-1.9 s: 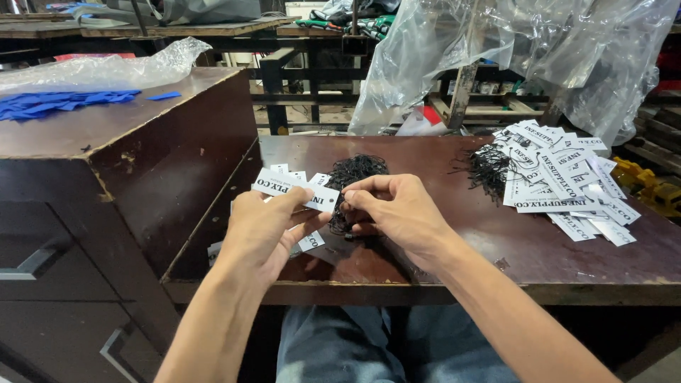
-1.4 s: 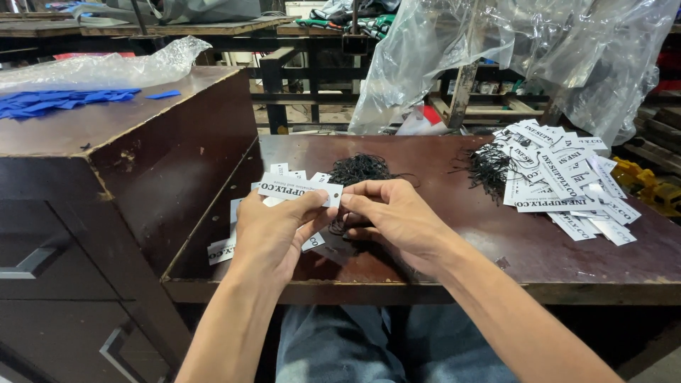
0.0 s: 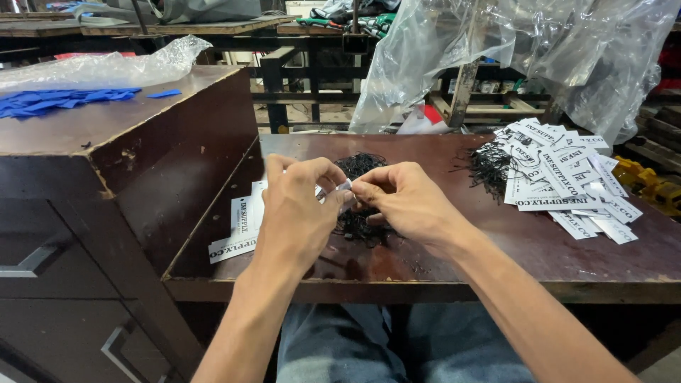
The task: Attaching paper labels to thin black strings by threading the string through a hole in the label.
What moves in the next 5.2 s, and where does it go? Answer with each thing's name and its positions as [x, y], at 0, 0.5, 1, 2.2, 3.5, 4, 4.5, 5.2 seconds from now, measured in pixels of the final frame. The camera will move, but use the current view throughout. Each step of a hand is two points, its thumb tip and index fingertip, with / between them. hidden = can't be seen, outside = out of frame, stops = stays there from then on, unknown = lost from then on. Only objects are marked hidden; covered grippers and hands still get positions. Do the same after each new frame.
white printed paper label: [334, 190] [342, 227] [324, 190] [368, 175] [555, 144] [551, 152] stops
thin black string: [350, 185] [349, 181] [298, 165] [301, 170] [518, 157] hidden hidden hidden
left hand: [347, 197]/[344, 189] [345, 193]/[350, 182] [305, 171]/[301, 164] [271, 179]/[265, 173] [339, 200]/[342, 211] [335, 203]/[344, 215] [334, 208]/[337, 210] [350, 193]/[353, 197]
right hand: [351, 186]/[341, 194] [348, 171]/[342, 183] [333, 198]/[338, 188] [386, 178]/[387, 171] [544, 148]/[567, 158] [514, 157]/[516, 155] [394, 175]/[394, 167] [372, 180]/[371, 177]

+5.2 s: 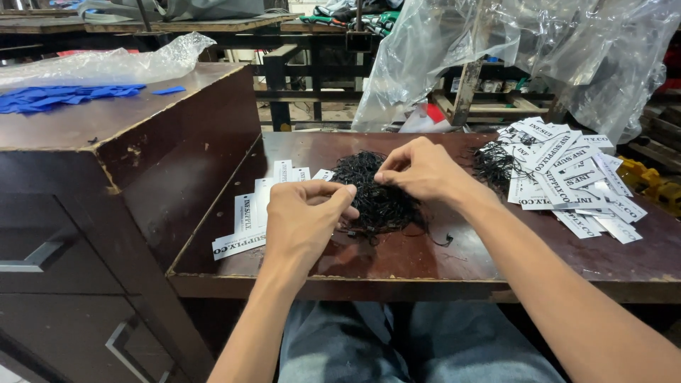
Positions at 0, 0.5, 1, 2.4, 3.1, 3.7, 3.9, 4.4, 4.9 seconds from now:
thin black string: hidden hidden [376, 148] [312, 139] [301, 158] hidden hidden hidden hidden
tangled bundle of black strings: [372, 193] [382, 197] [377, 194] [366, 189] [361, 200] stops
left hand: [354, 191]/[357, 195] [378, 169]/[380, 151] [364, 158]/[371, 144] [278, 98]/[284, 101] [273, 107]/[279, 116] [297, 154]/[300, 152] [333, 191]/[328, 181] [333, 195]/[339, 189] [334, 196]/[340, 194]
right hand: [375, 178]/[375, 175] [370, 154]/[368, 154] [379, 138]/[377, 139] [383, 195]/[377, 183] [365, 183]/[347, 166] [356, 181]/[348, 178] [362, 175]/[356, 171] [372, 179]/[363, 171] [360, 189]/[358, 185]

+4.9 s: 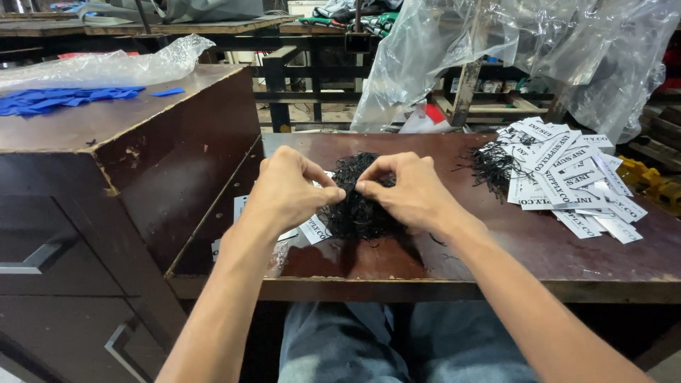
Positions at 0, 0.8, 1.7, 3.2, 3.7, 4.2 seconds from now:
thin black string: hidden hidden hidden [324, 200] [329, 211] [351, 205]
tangled bundle of black strings: [361, 200] [362, 200] [364, 200] [371, 178] stops
left hand: [334, 197]/[339, 195] [332, 182]/[340, 185] [334, 172]/[341, 175] [334, 166]/[343, 159] [333, 180]/[345, 172] [337, 216]/[348, 214]
right hand: [359, 190]/[357, 185] [367, 169]/[364, 169] [370, 170]/[368, 162] [333, 168]/[326, 173] [341, 166]/[332, 174] [358, 159]/[358, 163]

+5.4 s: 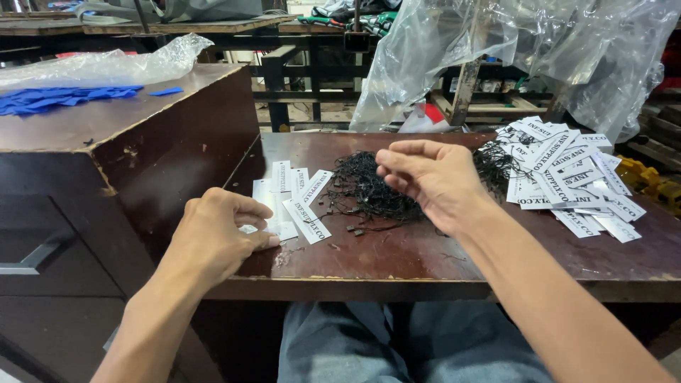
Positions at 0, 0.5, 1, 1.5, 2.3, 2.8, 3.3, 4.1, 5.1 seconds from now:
white printed paper label: [255, 238] [253, 244] [261, 208] [288, 198] [328, 210] [338, 223] [343, 220] [349, 178] [370, 170]
thin black string: [381, 181] [350, 201] [353, 202] [351, 200] [357, 185] [357, 189] [345, 188] [313, 169] [306, 170]
left hand: [268, 243]/[267, 215] [271, 241]/[269, 213] [270, 196]/[275, 179] [307, 184]/[307, 165] [338, 188]/[340, 175] [344, 198]/[351, 188] [341, 187]/[340, 178] [307, 170]/[307, 168] [278, 186]/[277, 182]
right hand: [379, 152]/[390, 149] [350, 197]/[351, 182] [353, 196]/[353, 185] [352, 198]/[350, 185] [350, 193]/[354, 168] [353, 197]/[352, 167] [341, 193]/[348, 177] [368, 184]/[370, 173] [388, 173]/[388, 163]

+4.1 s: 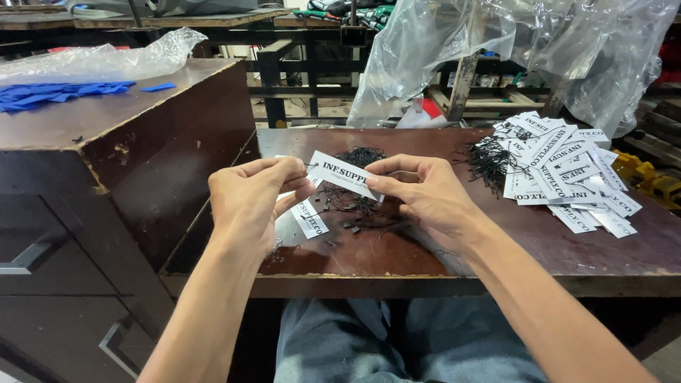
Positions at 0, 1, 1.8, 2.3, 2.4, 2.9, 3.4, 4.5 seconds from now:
white printed paper label: [346, 176] [367, 167] [385, 166] [510, 120] [543, 129] [568, 153] [566, 163] [566, 163]
thin black string: [310, 166] [303, 167] [302, 194] [495, 157] [512, 159] hidden hidden hidden
tangled bundle of black strings: [364, 196] [364, 196] [364, 196] [364, 196] [364, 196] [364, 196] [364, 196] [377, 181]
left hand: [303, 167]/[304, 165] [275, 183]/[273, 179] [256, 223]/[257, 227] [292, 224]/[294, 231] [291, 227]/[292, 231] [291, 224]/[293, 233] [297, 213]/[298, 212] [312, 195]/[324, 192]
right hand: [366, 181]/[367, 170] [385, 170]/[385, 160] [404, 171]/[404, 165] [512, 140]/[515, 136] [534, 141]/[557, 148] [541, 155]/[552, 162] [453, 153]/[463, 162] [395, 175]/[390, 171]

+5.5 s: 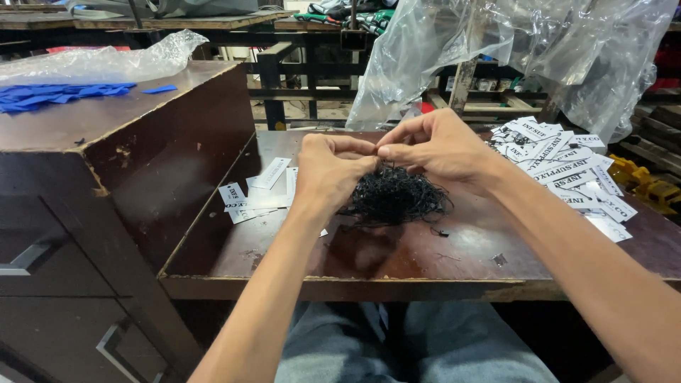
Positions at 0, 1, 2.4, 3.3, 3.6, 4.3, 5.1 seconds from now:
thin black string: [379, 157] [377, 166] [379, 144] [343, 157] [326, 171] [390, 178] [355, 202]
tangled bundle of black strings: [392, 194] [391, 194] [389, 195] [368, 192] stops
left hand: [382, 161]/[377, 148] [359, 172]/[366, 167] [360, 167]/[363, 159] [320, 157]/[323, 154] [280, 161]/[284, 159] [281, 204]/[284, 210] [277, 206]/[283, 196]
right hand: [380, 158]/[376, 152] [386, 164]/[385, 163] [387, 142]/[385, 135] [381, 173]/[375, 168] [380, 202]/[376, 198] [404, 175]/[385, 157] [372, 194]/[365, 186]

